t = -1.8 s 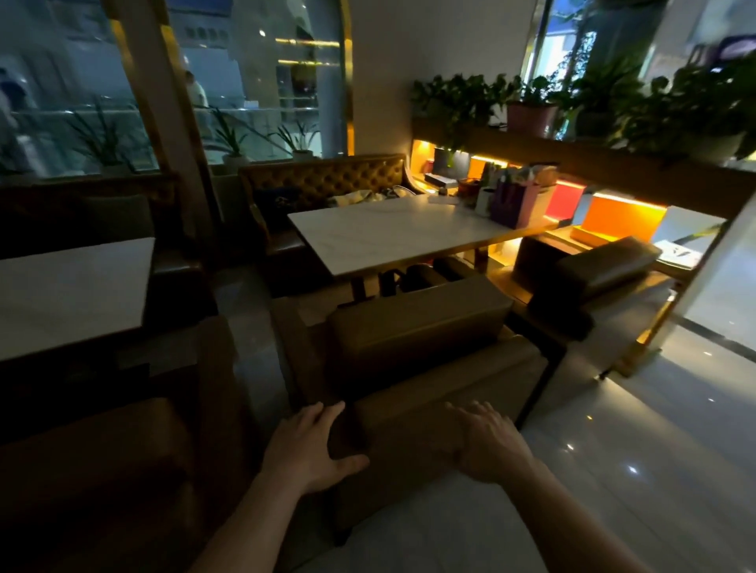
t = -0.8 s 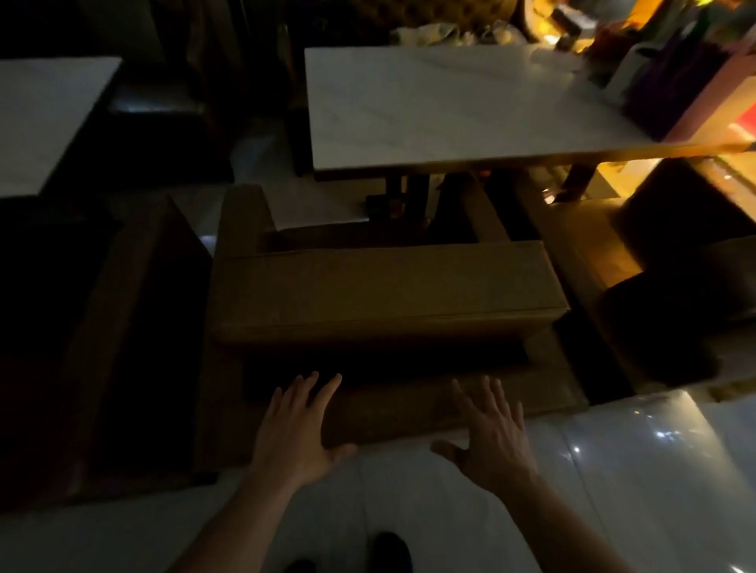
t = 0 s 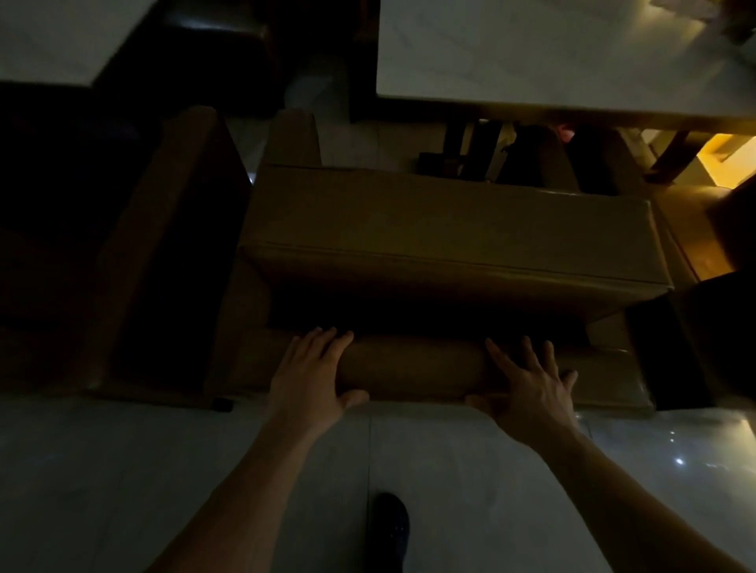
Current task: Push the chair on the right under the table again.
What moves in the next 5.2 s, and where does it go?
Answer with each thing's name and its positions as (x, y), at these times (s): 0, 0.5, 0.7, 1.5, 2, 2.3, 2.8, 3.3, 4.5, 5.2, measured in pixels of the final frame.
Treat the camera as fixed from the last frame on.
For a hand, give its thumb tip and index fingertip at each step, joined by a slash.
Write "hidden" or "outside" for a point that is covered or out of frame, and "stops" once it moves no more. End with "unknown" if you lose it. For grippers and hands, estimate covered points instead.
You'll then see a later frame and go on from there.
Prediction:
brown leather armchair: (449, 260) (429, 325) (423, 344) (429, 283) (422, 250) (425, 255) (432, 259) (425, 266) (551, 274) (551, 274)
left hand: (370, 388)/(350, 325) (316, 496)/(303, 419) (292, 525)/(281, 441) (306, 415)/(290, 352) (314, 373)/(295, 317) (314, 383)/(294, 327) (314, 379)/(296, 321) (314, 377)/(299, 319) (231, 419)/(236, 316) outside/(409, 374)
right hand: (466, 394)/(492, 333) (431, 504)/(463, 420) (408, 528)/(447, 444) (410, 427)/(440, 363) (410, 381)/(436, 324) (413, 389)/(439, 331) (412, 387)/(439, 328) (410, 383)/(438, 326) (416, 438)/(423, 378) outside/(704, 526)

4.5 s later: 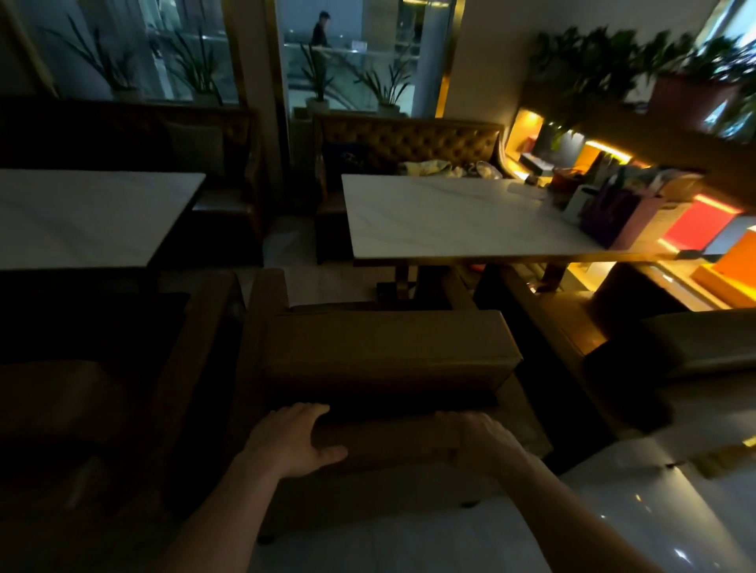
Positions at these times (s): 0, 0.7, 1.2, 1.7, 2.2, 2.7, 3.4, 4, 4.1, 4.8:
brown leather armchair: (667, 360) (667, 360) (667, 360) (667, 360) (667, 360) (667, 360) (683, 364) (694, 374) (699, 383) (722, 429)
left hand: (351, 450)/(331, 402) (465, 467)/(437, 403) (724, 542)/(643, 451) outside outside outside/(729, 372) (743, 404)/(695, 382) (755, 431)/(705, 407) outside/(713, 422) outside/(746, 481)
right hand: (440, 454)/(435, 424) (575, 490)/(570, 455) outside outside outside outside outside outside outside outside

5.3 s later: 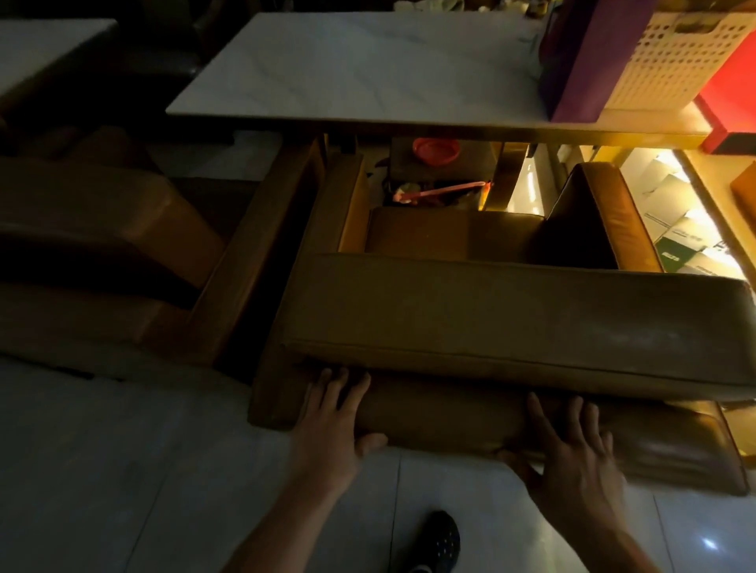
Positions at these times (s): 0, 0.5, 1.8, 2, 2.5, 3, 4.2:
brown leather armchair: (508, 337) (503, 296) (499, 283) (503, 280) (504, 286) (502, 283) (499, 298)
left hand: (387, 432)/(365, 373) (383, 379)/(364, 327) (373, 359)/(362, 314) (375, 360)/(362, 313) (372, 364)/(362, 318) (373, 362)/(363, 317) (376, 363)/(363, 312)
right hand: (503, 444)/(534, 400) (489, 399)/(520, 352) (484, 378)/(515, 332) (484, 378)/(516, 335) (483, 384)/(514, 341) (482, 379)/(513, 335) (481, 379)/(513, 330)

